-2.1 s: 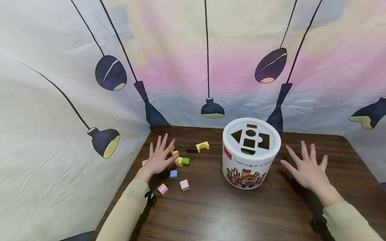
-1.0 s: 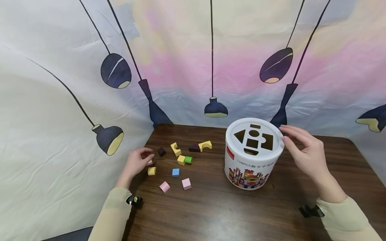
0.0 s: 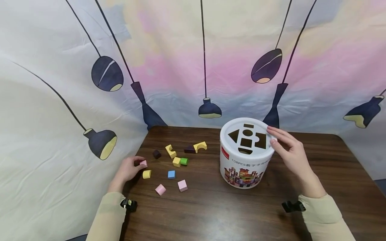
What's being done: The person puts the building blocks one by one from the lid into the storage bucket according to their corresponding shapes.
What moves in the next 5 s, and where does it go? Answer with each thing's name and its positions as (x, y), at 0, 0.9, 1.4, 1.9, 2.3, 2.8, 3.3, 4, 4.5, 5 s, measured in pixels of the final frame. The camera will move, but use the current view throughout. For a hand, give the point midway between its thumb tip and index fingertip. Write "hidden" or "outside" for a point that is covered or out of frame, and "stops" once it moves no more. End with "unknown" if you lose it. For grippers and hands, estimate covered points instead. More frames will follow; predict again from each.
small pink rectangular block: (144, 163) (143, 164) (145, 162) (159, 147) (192, 133) (230, 124) (243, 122) (250, 123) stops
left hand: (140, 163) (139, 164) (140, 163) (156, 147) (191, 134) (231, 125) (243, 122) (249, 121) stops

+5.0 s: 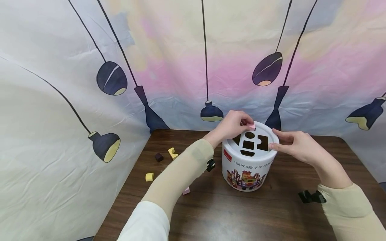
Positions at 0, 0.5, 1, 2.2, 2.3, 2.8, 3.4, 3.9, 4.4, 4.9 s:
left hand: (249, 125) (247, 125) (223, 122) (154, 150) (153, 150) (151, 152) (154, 155) stops

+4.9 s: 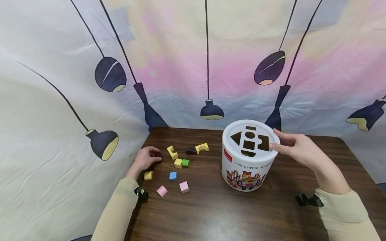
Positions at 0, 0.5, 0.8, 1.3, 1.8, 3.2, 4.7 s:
small dark brown block: (158, 155) (159, 149) (166, 143) (192, 135) (216, 128) (251, 131) hidden
left hand: (155, 155) (156, 149) (165, 143) (189, 136) (215, 128) (250, 131) (249, 131)

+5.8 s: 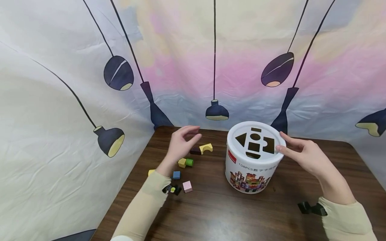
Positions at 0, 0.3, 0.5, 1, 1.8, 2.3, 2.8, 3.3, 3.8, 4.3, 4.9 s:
yellow half-round block: (151, 172) (151, 172) (151, 172) (151, 172) (153, 172) (153, 172) (153, 172) (152, 169) (154, 165) (162, 158) (177, 150)
left hand: (196, 132) (174, 150) (161, 157) (151, 169) (149, 175) (150, 174) (150, 173) (149, 173) (150, 168) (157, 161) (172, 153)

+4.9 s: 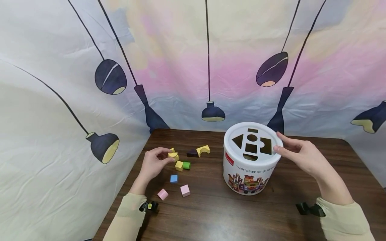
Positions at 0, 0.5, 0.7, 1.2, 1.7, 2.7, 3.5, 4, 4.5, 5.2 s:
yellow half-round block: (173, 155) (187, 151) (194, 149) (212, 149) (229, 147) (249, 150) (251, 153) hidden hidden hidden
left hand: (168, 157) (183, 152) (191, 151) (209, 150) (225, 149) (246, 153) (249, 156) (248, 157) (248, 157) (216, 150)

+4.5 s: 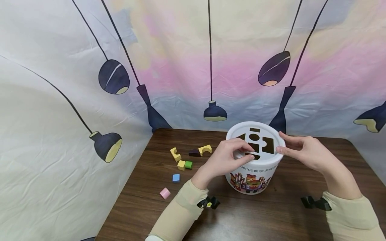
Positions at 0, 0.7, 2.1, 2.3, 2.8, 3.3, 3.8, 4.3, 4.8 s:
yellow arch block: (176, 154) (176, 154) (176, 154) (176, 154) (176, 155) (175, 156) (174, 155) (179, 146) (194, 142)
left hand: (249, 156) (218, 149) (169, 151) (169, 150) (169, 152) (166, 153) (166, 155) (171, 148) (187, 144)

